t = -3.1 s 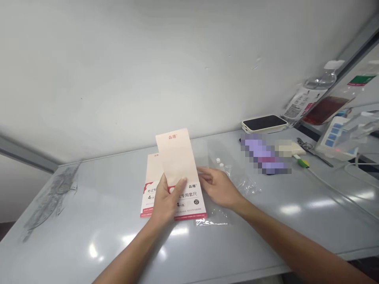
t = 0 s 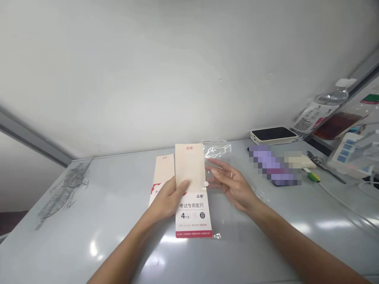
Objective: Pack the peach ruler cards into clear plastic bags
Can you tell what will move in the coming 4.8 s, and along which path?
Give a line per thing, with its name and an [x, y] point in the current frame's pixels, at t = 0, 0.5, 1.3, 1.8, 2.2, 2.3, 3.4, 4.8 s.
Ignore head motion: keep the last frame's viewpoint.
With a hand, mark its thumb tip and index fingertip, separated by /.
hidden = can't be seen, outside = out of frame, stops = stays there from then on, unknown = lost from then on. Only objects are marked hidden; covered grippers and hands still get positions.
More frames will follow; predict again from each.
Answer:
peach ruler card: [192, 189] [199, 188] [201, 184] [204, 188] [207, 188] [206, 188] [199, 190] [206, 192]
clear plastic snap bag: [216, 188] [212, 186] [204, 183] [205, 186] [208, 186] [207, 187] [200, 188] [207, 191]
left hand: [189, 181]/[192, 186] [188, 179]/[196, 185] [188, 185]/[180, 197] [192, 189]/[188, 199] [198, 190]/[190, 191] [199, 190]/[192, 189] [197, 188]/[194, 197] [165, 171]/[155, 172]
right hand: [214, 171]/[208, 160] [212, 173]/[205, 167] [202, 186]/[194, 181] [200, 188]/[196, 188] [201, 190]/[197, 186] [201, 192]/[197, 188] [203, 188]/[198, 184] [234, 160]/[236, 165]

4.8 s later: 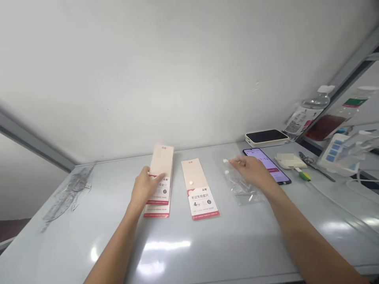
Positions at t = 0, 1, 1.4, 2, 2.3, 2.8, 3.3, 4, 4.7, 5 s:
peach ruler card: [160, 174] [183, 177] [176, 173] [178, 175] [179, 175] [181, 172] [179, 171] [183, 176] [189, 180] [196, 182]
clear plastic snap bag: [241, 180] [210, 175] [211, 171] [212, 170] [215, 168] [211, 173] [209, 177] [210, 172] [208, 180] [207, 182]
left hand: [165, 173]/[155, 175] [184, 180]/[180, 172] [177, 177]/[172, 169] [178, 177]/[175, 167] [177, 177]/[176, 165] [181, 177]/[178, 168] [179, 176]/[175, 165] [182, 179]/[177, 165] [188, 182]/[186, 167] [187, 181]/[191, 187]
right hand: [230, 162]/[232, 166] [211, 172]/[201, 167] [216, 164]/[205, 163] [218, 164]/[206, 163] [218, 163]/[208, 161] [217, 165]/[204, 164] [215, 167]/[202, 164] [216, 168]/[207, 160] [209, 171]/[199, 166] [206, 174]/[198, 174]

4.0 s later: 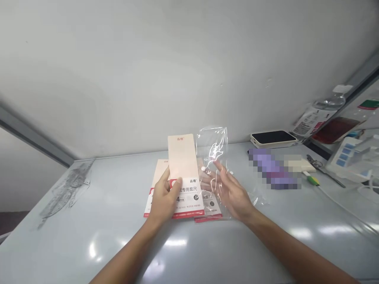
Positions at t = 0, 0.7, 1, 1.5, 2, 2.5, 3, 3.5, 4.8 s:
peach ruler card: [185, 176] [192, 181] [199, 183] [199, 180] [201, 182] [202, 186] [200, 188] [201, 190] [208, 202]
clear plastic snap bag: [213, 173] [211, 181] [209, 182] [203, 179] [201, 180] [203, 184] [201, 186] [201, 188] [208, 202]
left hand: [184, 179]/[180, 164] [191, 182]/[188, 167] [190, 182]/[193, 187] [190, 187]/[182, 197] [194, 189]/[191, 198] [196, 186]/[193, 190] [194, 188]/[195, 195] [193, 187]/[193, 194] [169, 179]/[155, 173]
right hand: [221, 168]/[211, 160] [214, 172]/[203, 166] [211, 174]/[201, 175] [205, 182]/[203, 189] [200, 192]/[196, 192] [201, 193]/[196, 196] [203, 192]/[196, 193] [200, 194]/[196, 197] [228, 181]/[244, 174]

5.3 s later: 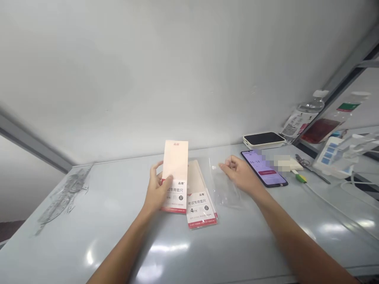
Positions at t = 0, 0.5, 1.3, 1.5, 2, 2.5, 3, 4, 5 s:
peach ruler card: [175, 177] [188, 187] [177, 179] [180, 183] [179, 178] [185, 184] [185, 184] [194, 191] [197, 192]
clear plastic snap bag: [224, 180] [216, 180] [213, 177] [212, 181] [210, 186] [211, 183] [202, 183] [200, 189] [197, 189]
left hand: [172, 174]/[164, 164] [185, 187]/[178, 172] [176, 177]/[168, 166] [179, 179]/[173, 166] [177, 180]/[168, 167] [184, 184]/[175, 168] [183, 183]/[175, 169] [185, 188]/[177, 200] [196, 198]/[196, 193]
right hand: [220, 165]/[230, 171] [213, 175]/[222, 181] [218, 174]/[208, 163] [218, 174]/[207, 161] [217, 177]/[207, 160] [217, 175]/[208, 157] [204, 178]/[194, 176] [199, 189]/[195, 196] [196, 204]/[188, 201]

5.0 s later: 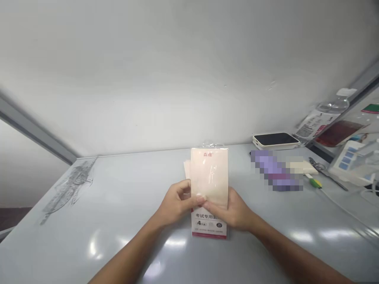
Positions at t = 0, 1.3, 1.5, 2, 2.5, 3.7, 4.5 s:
peach ruler card: [209, 192] [200, 188] [200, 189] [201, 186] [207, 186] [206, 198] [208, 181]
clear plastic snap bag: [210, 190] [202, 188] [201, 188] [201, 184] [208, 185] [208, 197] [208, 180]
left hand: [205, 198]/[204, 193] [198, 193]/[187, 205] [198, 193]/[185, 199] [191, 189]/[187, 198] [194, 190]/[197, 182] [196, 194]/[199, 203] [193, 182]/[193, 184]
right hand: [205, 204]/[196, 201] [206, 203]/[219, 212] [209, 203]/[222, 211] [210, 181]/[216, 176] [207, 188]/[199, 189] [205, 198]/[208, 211] [210, 182]/[204, 184]

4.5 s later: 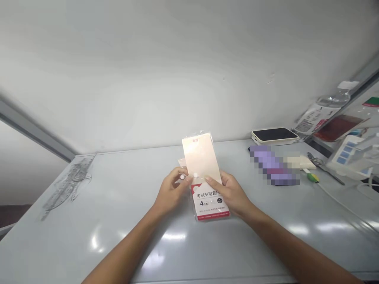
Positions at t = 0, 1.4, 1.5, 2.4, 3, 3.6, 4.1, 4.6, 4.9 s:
peach ruler card: [183, 164] [200, 183] [202, 181] [209, 195] [206, 190] [208, 184] [202, 179] [167, 179] [167, 173]
peach ruler card: [205, 177] [167, 175] [167, 175] [167, 175] [167, 175] [167, 175] [167, 175] [167, 175] hidden
clear plastic snap bag: hidden [200, 182] [202, 180] [208, 195] [205, 189] [207, 184] [202, 178] [235, 173] [238, 178]
clear plastic snap bag: [205, 175] hidden hidden [243, 182] stops
left hand: [190, 177]/[191, 180] [188, 186]/[186, 192] [188, 185]/[186, 192] [197, 194]/[201, 193] [197, 188]/[196, 186] [191, 179]/[190, 170] [189, 175]/[189, 184] [158, 172]/[155, 177] [192, 182]/[180, 184]
right hand: [207, 178]/[201, 180] [218, 167]/[220, 168] [213, 170]/[215, 172] [207, 193]/[206, 200] [204, 189]/[201, 195] [205, 182]/[201, 185] [205, 180]/[202, 176] [236, 167]/[239, 164] [236, 168]/[241, 156]

